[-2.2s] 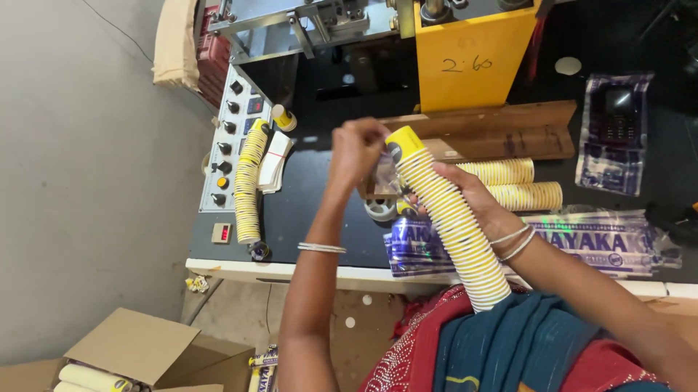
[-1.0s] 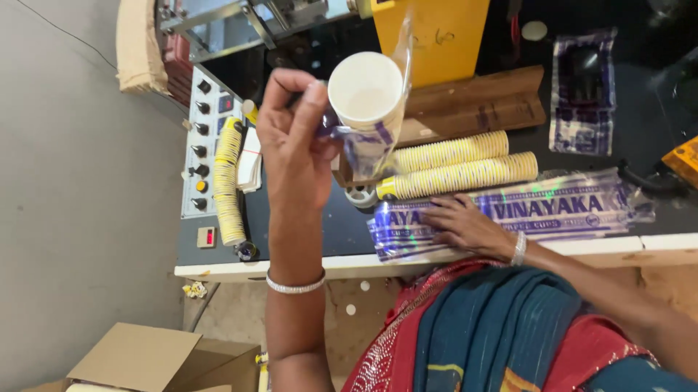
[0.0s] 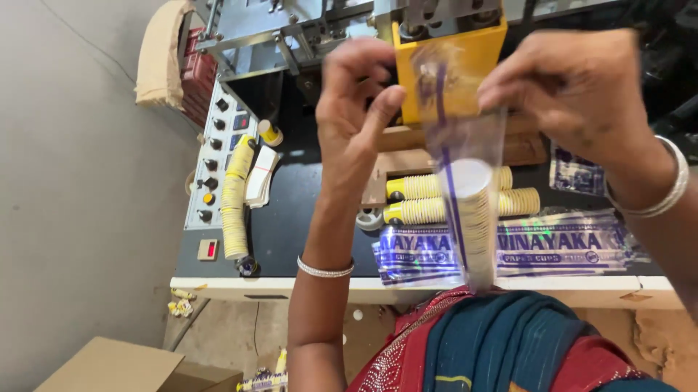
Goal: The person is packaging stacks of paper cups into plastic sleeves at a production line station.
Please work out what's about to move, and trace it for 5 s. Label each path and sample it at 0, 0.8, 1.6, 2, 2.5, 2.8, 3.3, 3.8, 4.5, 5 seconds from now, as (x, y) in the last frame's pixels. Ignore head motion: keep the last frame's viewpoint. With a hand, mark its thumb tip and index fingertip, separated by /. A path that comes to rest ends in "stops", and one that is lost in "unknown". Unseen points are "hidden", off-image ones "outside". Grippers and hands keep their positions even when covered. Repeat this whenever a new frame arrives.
stack of yellow paper cups: (472, 218) (655, 53) (479, 118) (530, 102) (531, 146) (485, 207) (330, 246) (285, 244) stops
stack of yellow paper cups: (458, 207) (458, 207) (458, 207) (458, 207) (458, 207) (458, 207) (458, 207) (486, 175) (429, 128) (427, 135)
clear purple-printed plastic sleeve: (464, 174) (620, 56) (465, 102) (518, 111) (525, 131) (488, 199) (330, 239) (285, 240) stops
left hand: (410, 102)/(399, 96) (417, 104)/(430, 78) (425, 90)/(439, 71) (489, 108)/(499, 92) (482, 126)/(486, 156) (478, 146)/(461, 126) (351, 249)/(319, 214) (412, 201)/(422, 174) (452, 161)/(461, 137) (452, 162)/(484, 138)
right hand: (485, 96)/(488, 95) (452, 117)/(459, 97) (463, 98)/(471, 72) (491, 129)/(516, 107) (498, 157)/(527, 142) (501, 140)/(514, 148) (543, 171)/(556, 168) (550, 180)/(545, 180) (511, 153)/(513, 145) (520, 147)/(524, 146)

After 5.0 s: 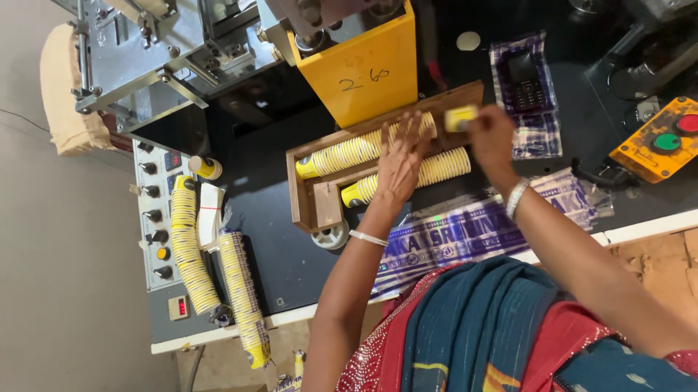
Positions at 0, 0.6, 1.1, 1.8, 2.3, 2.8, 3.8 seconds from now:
clear purple-printed plastic sleeve: (480, 229) (480, 229) (479, 224) (476, 223) (476, 226) (492, 222) (474, 244)
left hand: (404, 156)/(429, 126) (458, 250)/(469, 215) (439, 226)/(463, 204) (476, 204)/(470, 183) (487, 185)/(489, 179) (490, 191)/(485, 186) (468, 210)/(462, 203)
right hand: (468, 125)/(472, 123) (520, 177)/(542, 150) (552, 205)/(555, 204) (542, 207)/(541, 209) (505, 203)/(520, 204) (516, 214)/(535, 185) (478, 207)/(476, 196)

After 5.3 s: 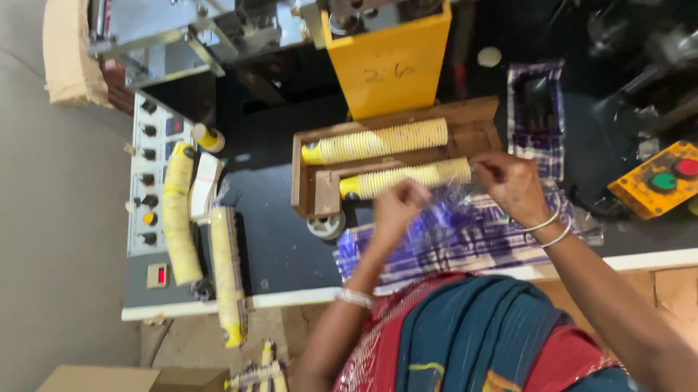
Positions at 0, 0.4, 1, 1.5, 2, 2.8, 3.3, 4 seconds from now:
stack of yellow paper cups: (375, 143) (399, 144) (437, 199) (426, 218) (446, 210) (244, 99) (300, 159) (387, 273)
clear purple-printed plastic sleeve: (453, 218) (387, 194) (363, 159) (370, 178) (437, 198) (243, 113) (295, 157) (403, 218)
left hand: (421, 195)/(422, 194) (357, 156)/(348, 162) (334, 106)/(327, 106) (378, 128)/(378, 124) (452, 250)/(457, 247) (14, 45)/(33, 28) (248, 39)/(249, 43) (394, 92)/(400, 60)
right hand: (473, 170)/(471, 167) (436, 159)/(443, 123) (431, 145)/(402, 150) (408, 161)/(389, 166) (499, 252)/(489, 263) (437, 248)/(421, 223) (411, 203)/(401, 98) (467, 210)/(423, 156)

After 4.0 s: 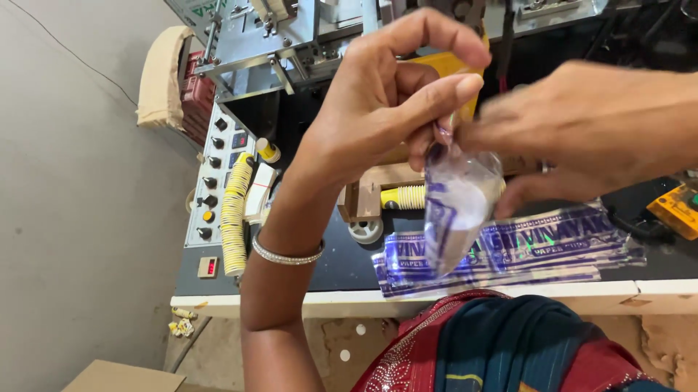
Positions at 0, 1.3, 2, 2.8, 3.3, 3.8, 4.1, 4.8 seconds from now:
stack of yellow paper cups: (456, 212) (563, 166) (416, 167) (545, 134) (566, 172) (450, 263) (386, 252) (341, 229)
stack of yellow paper cups: (409, 197) (409, 197) (409, 197) (409, 197) (409, 197) (409, 197) (409, 197) (457, 189)
clear purple-printed plastic sleeve: (456, 201) (587, 124) (426, 154) (541, 120) (558, 150) (462, 253) (388, 244) (340, 227)
left hand: (469, 82)/(472, 64) (572, 178)/(578, 165) (439, 53)/(461, 34) (514, 120)/(522, 116) (512, 147)/(516, 179) (477, 221)/(481, 208) (396, 280)/(377, 230) (399, 209)/(408, 180)
right hand: (511, 207)/(473, 159) (593, 43)/(595, 45) (517, 46)/(504, 37) (520, 144)/(538, 128) (531, 181)/(569, 150) (496, 155)/(505, 158) (505, 160)/(520, 160) (514, 185)/(510, 186)

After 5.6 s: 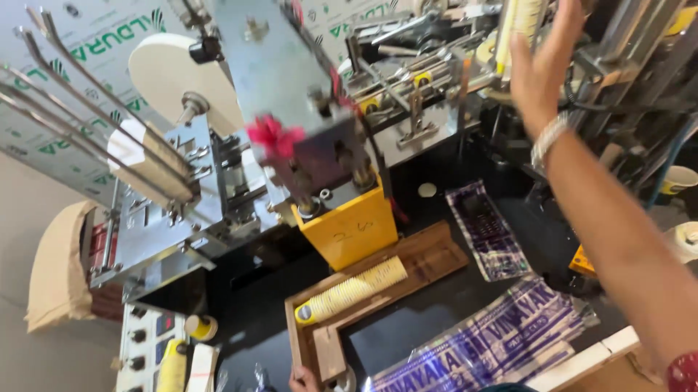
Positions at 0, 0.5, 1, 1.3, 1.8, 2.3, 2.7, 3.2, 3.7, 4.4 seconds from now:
stack of yellow paper cups: (351, 291) (351, 291) (351, 291) (351, 291) (351, 291) (351, 291) (351, 291) (351, 291) (351, 291) (390, 248)
long stack of yellow paper cups: (521, 27) outside (500, 89) (497, 168) (475, 278) (434, 289) (446, 276) stops
short bunch of yellow paper cups: hidden hidden hidden hidden hidden hidden (446, 229) (447, 217) (449, 230) (503, 203)
right hand: (516, 46)/(562, 3) outside (478, 86)/(488, 46) (453, 282)/(456, 246) (537, 241)/(540, 223) (519, 270)/(506, 239) (459, 243)/(446, 217) (456, 234)/(458, 211) (469, 232)/(467, 219) (505, 211)/(514, 202)

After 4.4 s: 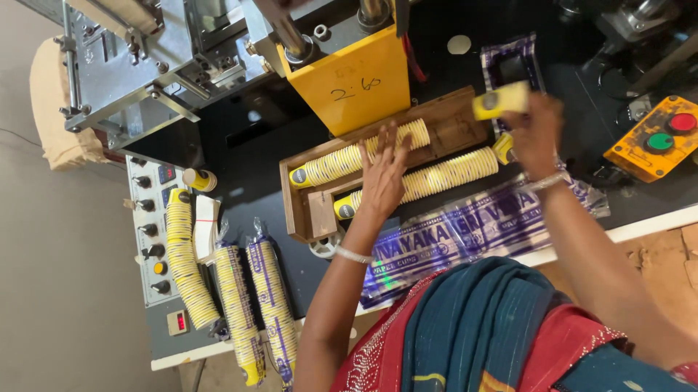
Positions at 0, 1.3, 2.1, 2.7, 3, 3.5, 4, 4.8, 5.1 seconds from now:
stack of yellow paper cups: (354, 156) (347, 175) stops
clear purple-printed plastic sleeve: (474, 229) (480, 252) (473, 273) (506, 302) (497, 302) (468, 314) (467, 315) (462, 338) (450, 315)
left hand: (391, 170)/(412, 134) (441, 248)/(442, 211) (480, 259)/(489, 227) (521, 222)/(517, 212) (502, 226)/(489, 219) (484, 233)/(483, 204) (480, 216)/(467, 206) (445, 234)/(443, 231) (432, 225)/(430, 225)
right hand: (501, 112)/(516, 101) (546, 222)/(546, 220) (555, 220)/(557, 204) (540, 241)/(566, 209) (511, 229)/(519, 229) (501, 236)/(496, 234) (491, 233)/(502, 241) (464, 235)/(460, 223) (452, 218)/(452, 207)

